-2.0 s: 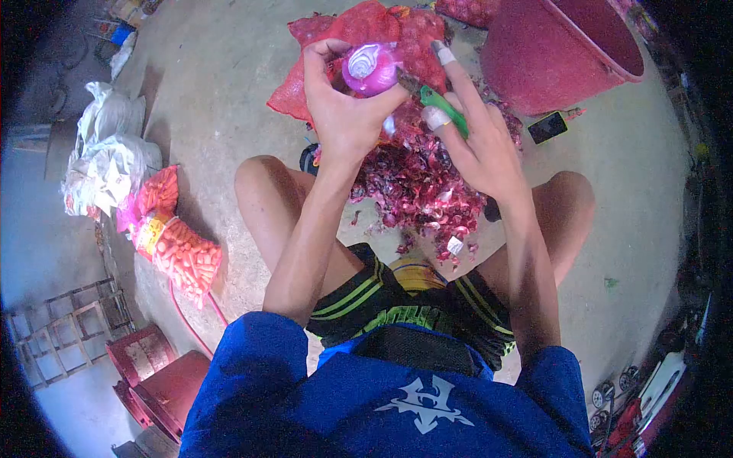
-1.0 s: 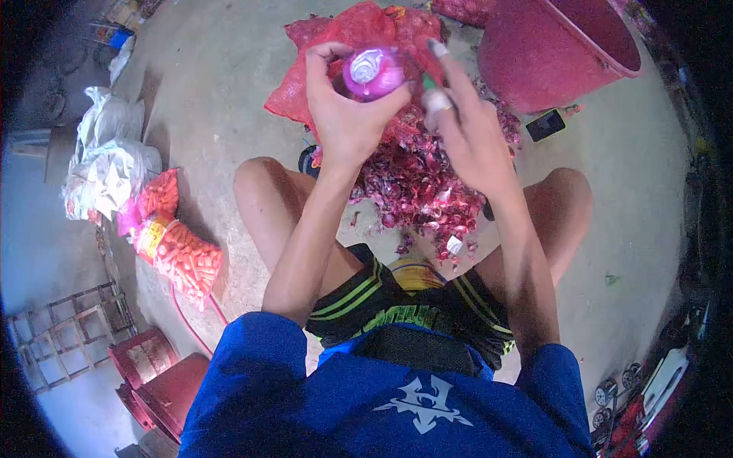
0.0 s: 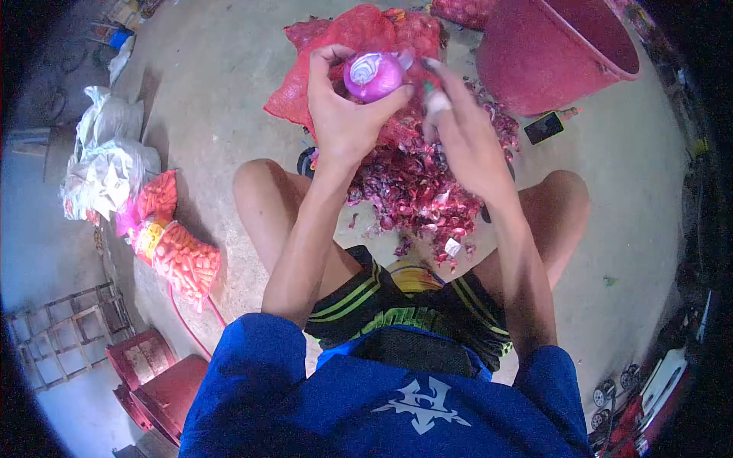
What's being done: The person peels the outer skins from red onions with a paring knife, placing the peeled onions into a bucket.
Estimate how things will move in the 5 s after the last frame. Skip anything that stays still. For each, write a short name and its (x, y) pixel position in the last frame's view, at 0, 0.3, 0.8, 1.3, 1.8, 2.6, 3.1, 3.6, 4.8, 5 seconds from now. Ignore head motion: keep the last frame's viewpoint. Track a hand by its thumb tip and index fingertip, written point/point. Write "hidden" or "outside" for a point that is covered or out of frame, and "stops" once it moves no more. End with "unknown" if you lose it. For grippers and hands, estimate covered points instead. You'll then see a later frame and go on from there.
red onion: (373, 76) (379, 74) (386, 63) (404, 70) (406, 80) (402, 89) (383, 58) (394, 67) (407, 84) (400, 89)
green-handled paring knife: (428, 88) (429, 90) (446, 73) (436, 83) (464, 76) (455, 93) (470, 70) (435, 96) (445, 109) (477, 89)
left hand: (408, 87)/(353, 52) (411, 89)/(364, 50) (392, 86)/(373, 38) (415, 102)/(386, 38) (430, 115)/(392, 40) (422, 125)/(402, 55) (334, 60)/(387, 47) (365, 75)/(381, 46) (416, 102)/(395, 56) (397, 105)/(390, 69)
right hand: (432, 111)/(436, 56) (440, 101)/(431, 55) (454, 94)/(439, 54) (443, 98)/(436, 49) (474, 92)/(472, 57) (461, 112)/(442, 64) (478, 88)/(480, 42) (449, 122)/(433, 63) (456, 128)/(451, 56) (464, 93)/(475, 50)

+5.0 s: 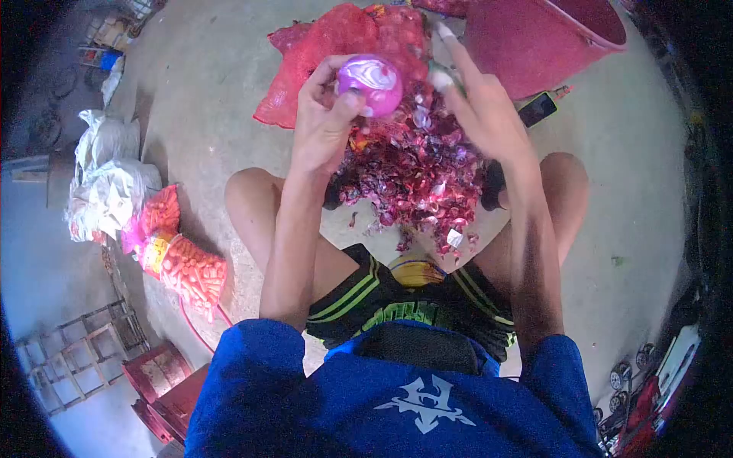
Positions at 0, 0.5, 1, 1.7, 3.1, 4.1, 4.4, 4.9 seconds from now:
red onion: (369, 85) (522, 98) hidden hidden hidden hidden hidden hidden
red onion: hidden hidden hidden hidden (339, 48) (361, 65) (364, 58) (368, 47)
green-handled paring knife: (451, 76) (463, 104) (472, 128) (480, 98) (452, 62) (398, 69) (399, 63) (408, 43)
left hand: (364, 102)/(359, 67) (500, 145)/(546, 96) (337, 69)/(327, 58) (349, 78)/(353, 65) (355, 75)/(343, 25) (363, 81)/(360, 50) (375, 74)/(358, 36) (359, 50)/(360, 28)
right hand: (437, 81)/(445, 36) (436, 136)/(434, 100) (473, 136)/(470, 91) (483, 109)/(482, 75) (474, 85)/(458, 44) (422, 85)/(391, 36) (423, 80)/(391, 33) (420, 60)/(394, 28)

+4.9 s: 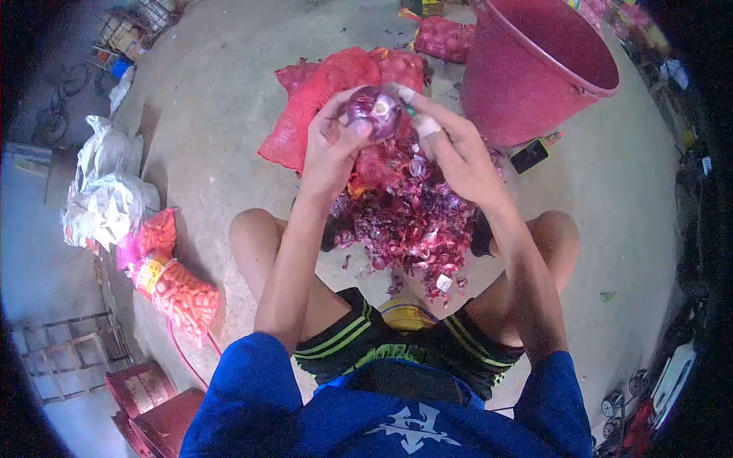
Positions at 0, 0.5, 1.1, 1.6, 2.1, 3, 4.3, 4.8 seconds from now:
red onion: (373, 113) (353, 99) (359, 111) (347, 108) (361, 115) (362, 123) (362, 124) (371, 130)
green-handled paring knife: (410, 111) (433, 95) (404, 134) (412, 124) (393, 120) (415, 106) (435, 111) (404, 143)
left hand: (365, 119)/(367, 91) (325, 104)/(338, 68) (373, 136)/(350, 83) (368, 128)/(331, 85) (391, 134)/(342, 95) (358, 131)/(363, 104) (367, 143)/(359, 99) (389, 152)/(370, 101)
right hand: (420, 128)/(399, 95) (451, 98)/(430, 78) (424, 144)/(405, 103) (425, 143)/(416, 97) (405, 135)/(392, 97) (425, 115)/(411, 85) (443, 123)/(428, 91) (421, 156)/(402, 115)

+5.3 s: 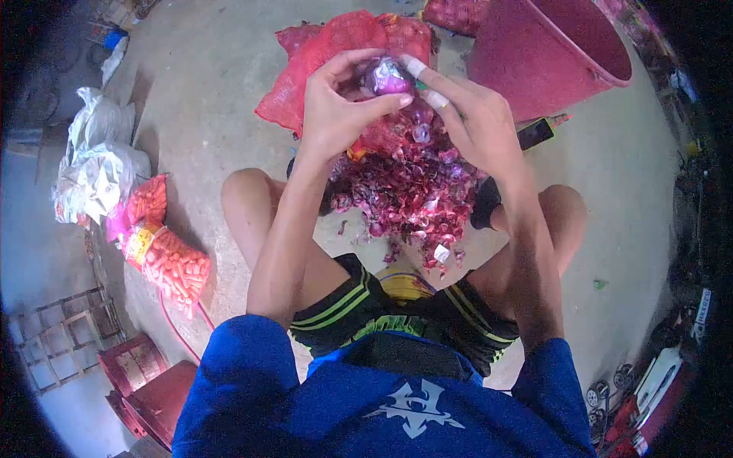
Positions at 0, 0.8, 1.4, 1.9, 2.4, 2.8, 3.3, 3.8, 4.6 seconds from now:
red onion: (391, 79) (377, 79) (388, 95) (381, 71) (383, 76) (382, 73) (359, 67) (376, 73) (372, 74)
green-handled paring knife: (420, 86) (408, 91) (454, 46) (412, 87) (426, 84) (415, 74) (460, 53) (410, 90) (412, 86)
left hand: (406, 104)/(384, 56) (395, 97)/(367, 51) (392, 110)/(381, 61) (375, 80)/(374, 52) (376, 79)/(382, 57) (372, 70)/(378, 51) (345, 74)/(363, 52) (384, 89)/(359, 49) (382, 95)/(357, 50)
right hand: (440, 98)/(416, 63) (419, 109)/(406, 59) (450, 65)/(440, 24) (426, 104)/(409, 54) (436, 100)/(423, 47) (425, 93)/(407, 50) (468, 60)/(463, 36) (423, 106)/(419, 46) (425, 105)/(416, 51)

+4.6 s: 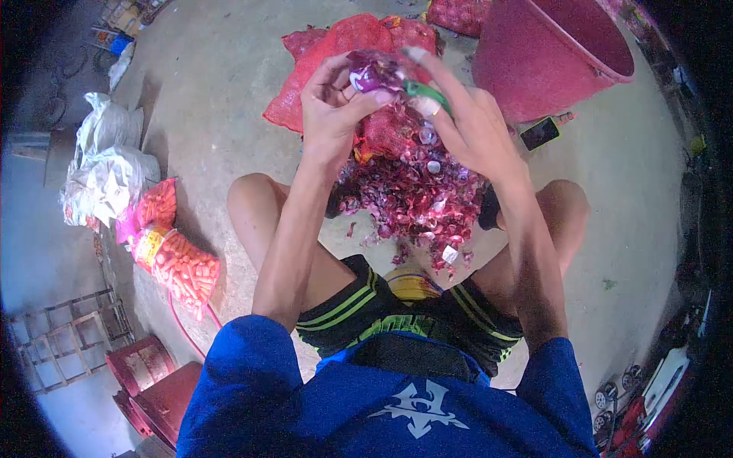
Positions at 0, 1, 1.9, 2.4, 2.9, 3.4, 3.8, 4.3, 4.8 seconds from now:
red onion: (376, 77) (372, 79) (363, 90) (378, 85) (378, 87) (395, 105) (379, 93) (376, 91) (370, 94)
green-handled paring knife: (415, 88) (411, 92) (463, 63) (413, 77) (419, 87) (452, 54) (411, 107) (440, 86) (403, 105)
left hand: (386, 97)/(360, 54) (382, 98)/(356, 58) (363, 111)/(354, 66) (374, 101)/(367, 62) (382, 99)/(375, 63) (395, 125)/(400, 82) (394, 115)/(373, 65) (394, 112)/(371, 67) (390, 115)/(362, 65)
right hand: (427, 106)/(417, 53) (425, 107)/(413, 56) (464, 73)/(464, 37) (417, 95)/(403, 65) (433, 100)/(420, 53) (460, 68)/(450, 26) (424, 124)/(408, 74) (429, 90)/(423, 50) (415, 123)/(400, 75)

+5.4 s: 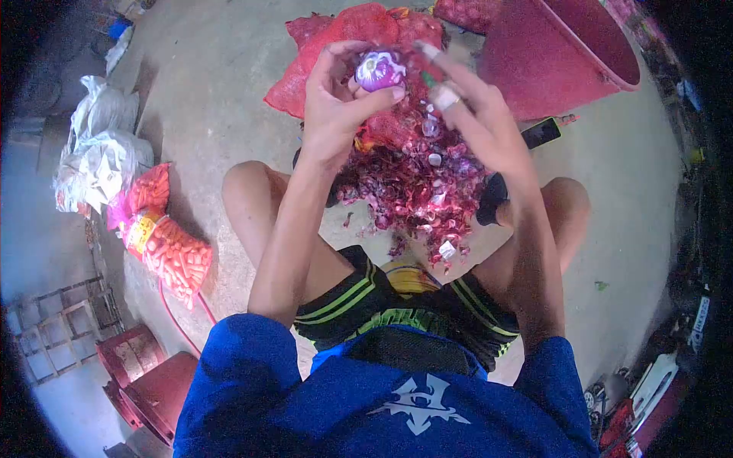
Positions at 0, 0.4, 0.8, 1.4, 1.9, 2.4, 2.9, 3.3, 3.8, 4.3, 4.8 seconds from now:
red onion: (380, 72) (396, 78) (402, 74) (378, 65) (381, 70) (394, 72) (400, 75) (390, 57) (448, 87) (582, 2) hidden
green-handled paring knife: (428, 80) (433, 80) (466, 57) (443, 72) (420, 86) (454, 53) (441, 63) (484, 56) (478, 74) (641, 52) (594, 55)
left hand: (403, 94)/(373, 46) (404, 98)/(391, 54) (393, 89)/(395, 47) (376, 71)/(364, 46) (407, 91)/(374, 46) (412, 96)/(385, 45) (413, 94)/(391, 52) (364, 54)/(390, 35) (440, 85)/(436, 70) (429, 192)/(434, 151) (347, 70)/(348, 66)
right hand: (440, 94)/(427, 51) (445, 97)/(425, 56) (467, 64)/(451, 34) (449, 85)/(443, 52) (435, 104)/(418, 57) (459, 68)/(451, 34) (448, 83)/(445, 44) (489, 73)/(490, 41) (448, 119)/(471, 35) (607, 30)/(636, 26) (571, 58)/(581, 32)

